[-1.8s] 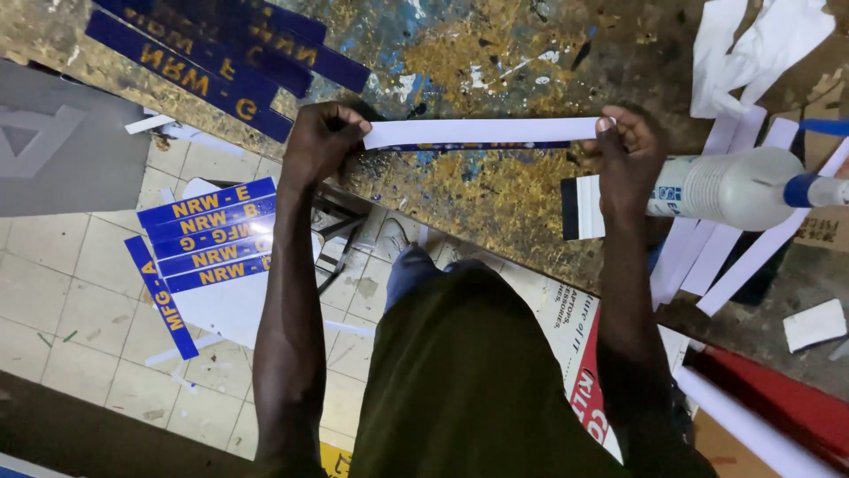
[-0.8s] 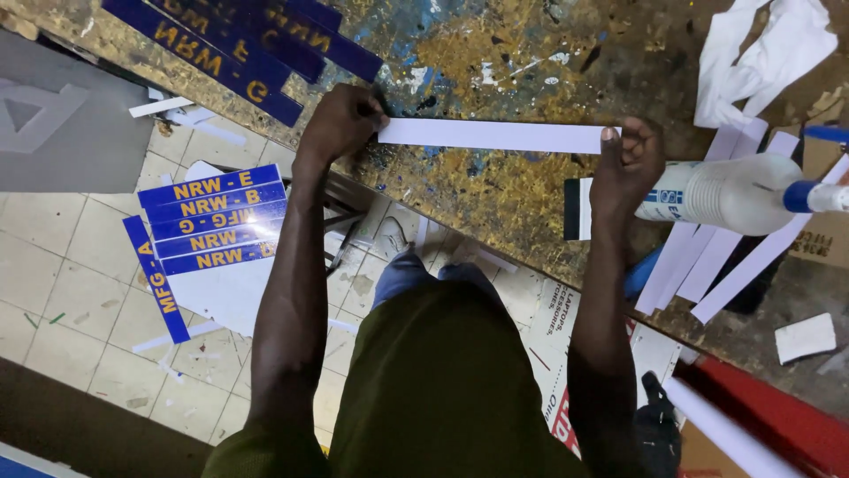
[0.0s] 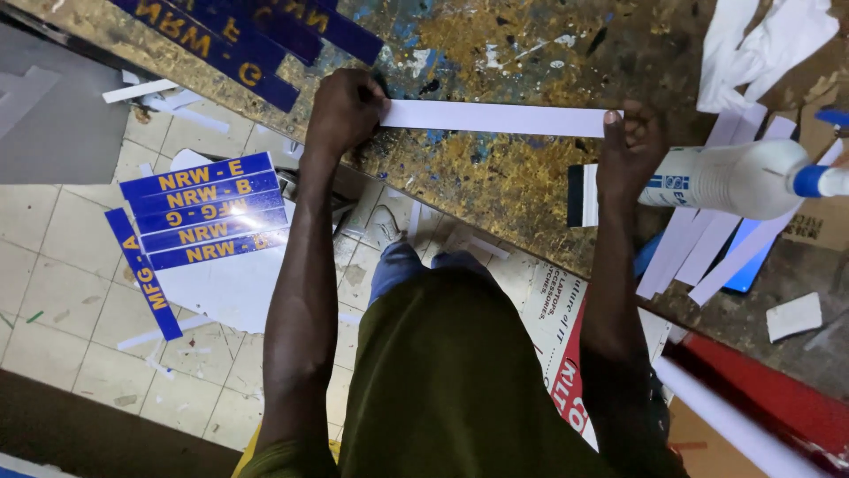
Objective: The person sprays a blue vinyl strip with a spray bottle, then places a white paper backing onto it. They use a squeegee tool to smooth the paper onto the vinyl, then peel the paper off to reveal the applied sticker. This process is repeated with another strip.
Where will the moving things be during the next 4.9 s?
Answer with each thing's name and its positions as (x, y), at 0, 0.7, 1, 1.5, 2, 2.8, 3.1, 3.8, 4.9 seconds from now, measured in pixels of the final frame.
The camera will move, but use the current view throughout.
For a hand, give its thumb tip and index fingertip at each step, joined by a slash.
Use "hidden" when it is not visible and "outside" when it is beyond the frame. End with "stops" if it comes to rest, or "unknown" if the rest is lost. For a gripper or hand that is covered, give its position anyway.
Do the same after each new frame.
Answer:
white backing strip: (499, 118) (496, 118) (495, 116) (488, 112) (485, 114) (489, 109) (486, 113) stops
right hand: (612, 110)/(625, 106) (607, 108)/(620, 99) (606, 108)/(614, 101) (599, 102)/(607, 93) (589, 103)/(601, 100) (592, 105)/(605, 102) (590, 105)/(605, 103) (585, 108)/(599, 105) (588, 108)/(598, 111)

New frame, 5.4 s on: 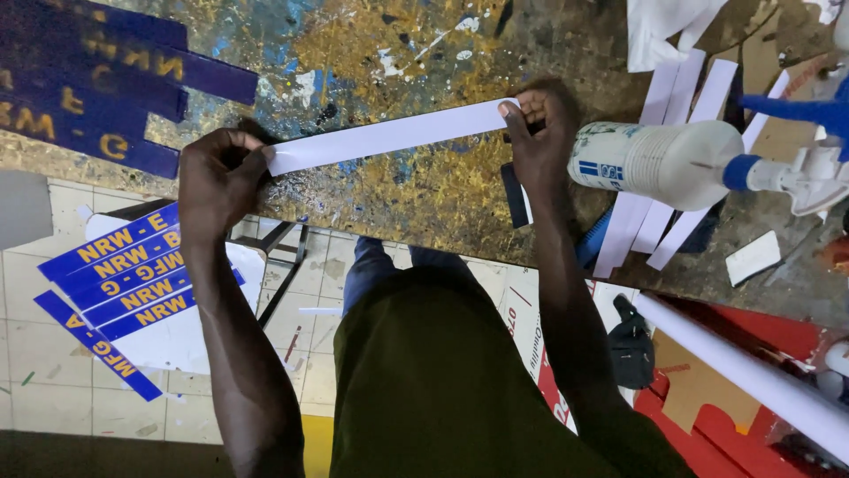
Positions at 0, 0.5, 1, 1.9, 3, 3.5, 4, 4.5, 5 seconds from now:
white squeegee with black edge: (517, 195) (517, 195) (517, 195) (517, 195) (517, 195) (526, 191) (535, 187) (423, 160) (417, 117)
left hand: (268, 149)/(270, 150) (278, 145)/(278, 143) (278, 147)/(276, 145) (383, 196)/(340, 149) (375, 196)/(342, 147) (378, 199)/(341, 148) (364, 190)/(326, 149) (380, 196)/(353, 148) (380, 197)/(338, 149)
right hand: (507, 103)/(515, 106) (512, 96)/(528, 94) (515, 92)/(526, 91) (531, 102)/(543, 76) (389, 188)/(390, 143) (499, 161)/(528, 121) (521, 197)/(548, 160) (404, 164)/(423, 143) (400, 132)/(423, 105)

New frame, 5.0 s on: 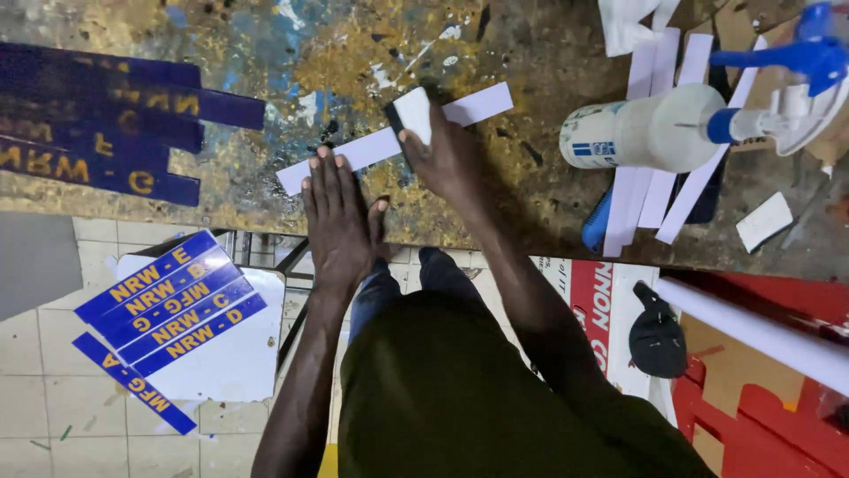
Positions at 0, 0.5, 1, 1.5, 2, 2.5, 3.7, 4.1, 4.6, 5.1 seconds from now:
white squeegee with black edge: (413, 119) (355, 146) (541, 71) (514, 80) (497, 87) (505, 89) (326, 147) (367, 139) (354, 139) (376, 181)
left hand: (387, 200)/(343, 159) (387, 210)/(343, 161) (394, 200)/(347, 155) (397, 201)/(350, 155) (385, 196)/(342, 155) (363, 196)/(337, 159) (314, 203)/(315, 194) (313, 200)/(316, 189) (291, 206)/(295, 192) (347, 213)/(373, 236)
right hand: (398, 136)/(418, 109) (356, 181)/(363, 124) (531, 79)/(578, 36) (508, 90)/(540, 49) (481, 89)/(519, 43) (491, 95)/(525, 60) (306, 168)/(334, 139) (341, 154)/(370, 123) (326, 147)/(350, 114) (359, 184)/(373, 152)

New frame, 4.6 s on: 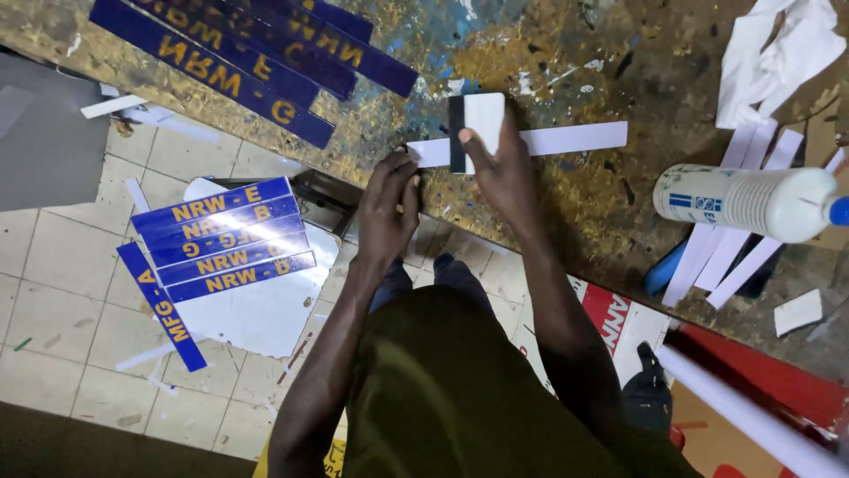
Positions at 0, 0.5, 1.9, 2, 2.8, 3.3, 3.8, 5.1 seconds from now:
white backing strip: (519, 143) (525, 149) (498, 148) (503, 146) (507, 145) (514, 146) (512, 143) (533, 140)
white squeegee with black edge: (478, 131) (492, 176) (613, 135) (518, 129) (554, 120) (638, 136) (628, 198) (636, 128)
left hand: (413, 175)/(417, 163) (469, 195)/(481, 224) (473, 217)/(438, 160) (471, 215)/(438, 159) (472, 212)/(438, 156) (472, 210)/(437, 160) (607, 193)/(598, 147) (503, 181)/(492, 140)
right hand: (464, 130)/(485, 108) (489, 172)/(494, 148) (603, 131)/(624, 127) (506, 140)/(520, 132) (542, 139)/(563, 121) (630, 136)/(675, 109) (626, 201)/(651, 185) (631, 123)/(658, 99)

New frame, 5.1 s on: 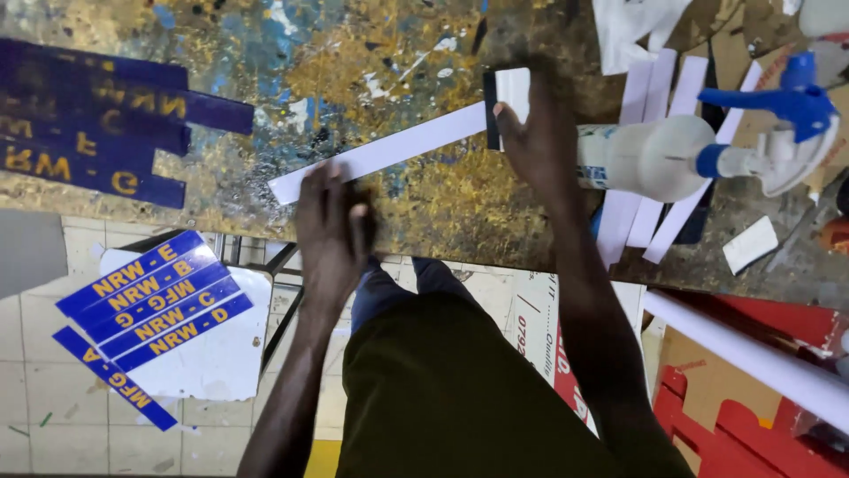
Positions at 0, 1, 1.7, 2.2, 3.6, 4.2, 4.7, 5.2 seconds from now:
white squeegee with black edge: (507, 106) (492, 104) (450, 123) (295, 167) (498, 193) (494, 190) (488, 195) (488, 195)
left hand: (357, 206)/(340, 162) (301, 225)/(295, 196) (292, 228)/(291, 202) (291, 227)/(294, 207) (471, 243)/(467, 209) (397, 269)/(399, 254) (460, 237)/(465, 212) (401, 253)/(399, 232)
right hand: (498, 102)/(522, 68) (482, 104)/(524, 63) (441, 117)/(478, 85) (291, 169)/(316, 122) (510, 204)/(507, 187) (449, 210)/(439, 201) (507, 225)/(500, 213) (504, 123)/(504, 83)

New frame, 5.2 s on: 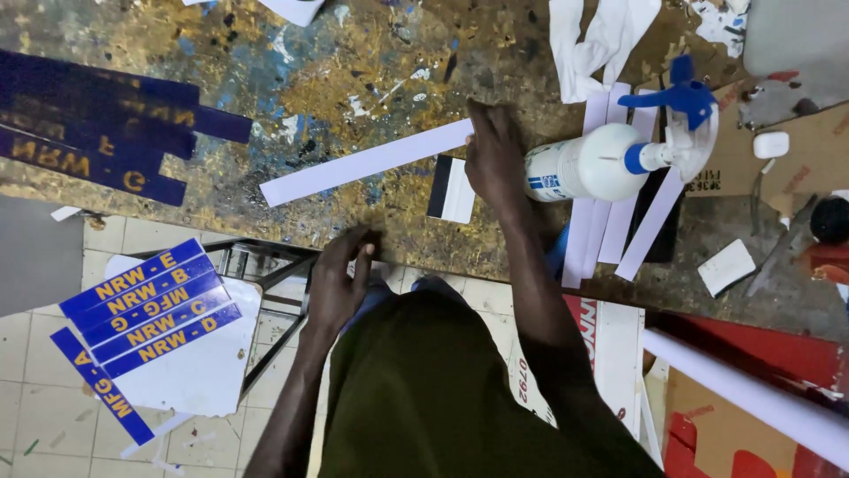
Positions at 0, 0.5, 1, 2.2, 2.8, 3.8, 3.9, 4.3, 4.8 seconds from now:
white backing strip: (369, 162) (373, 163) (369, 164) (306, 140) (293, 198) (316, 238) (304, 245) (272, 267) (262, 313)
blue vinyl strip lettered MFG - B: hidden hidden hidden (307, 142) (296, 198) (312, 247) (301, 254) (272, 272) (263, 312)
left hand: (368, 244)/(369, 227) (332, 248)/(331, 222) (398, 171)/(395, 127) (344, 152)/(345, 157) (369, 194)/(380, 206) (149, 290)/(155, 265) (116, 310)/(121, 285) (233, 315)/(224, 275) (274, 302)/(282, 277)
right hand: (470, 134)/(468, 98) (472, 149)/(467, 128) (473, 139)/(468, 119) (425, 163)/(420, 151) (409, 193)/(409, 183) (422, 213)/(417, 199) (411, 223)/(406, 212) (372, 248)/(374, 238) (345, 280)/(343, 272)

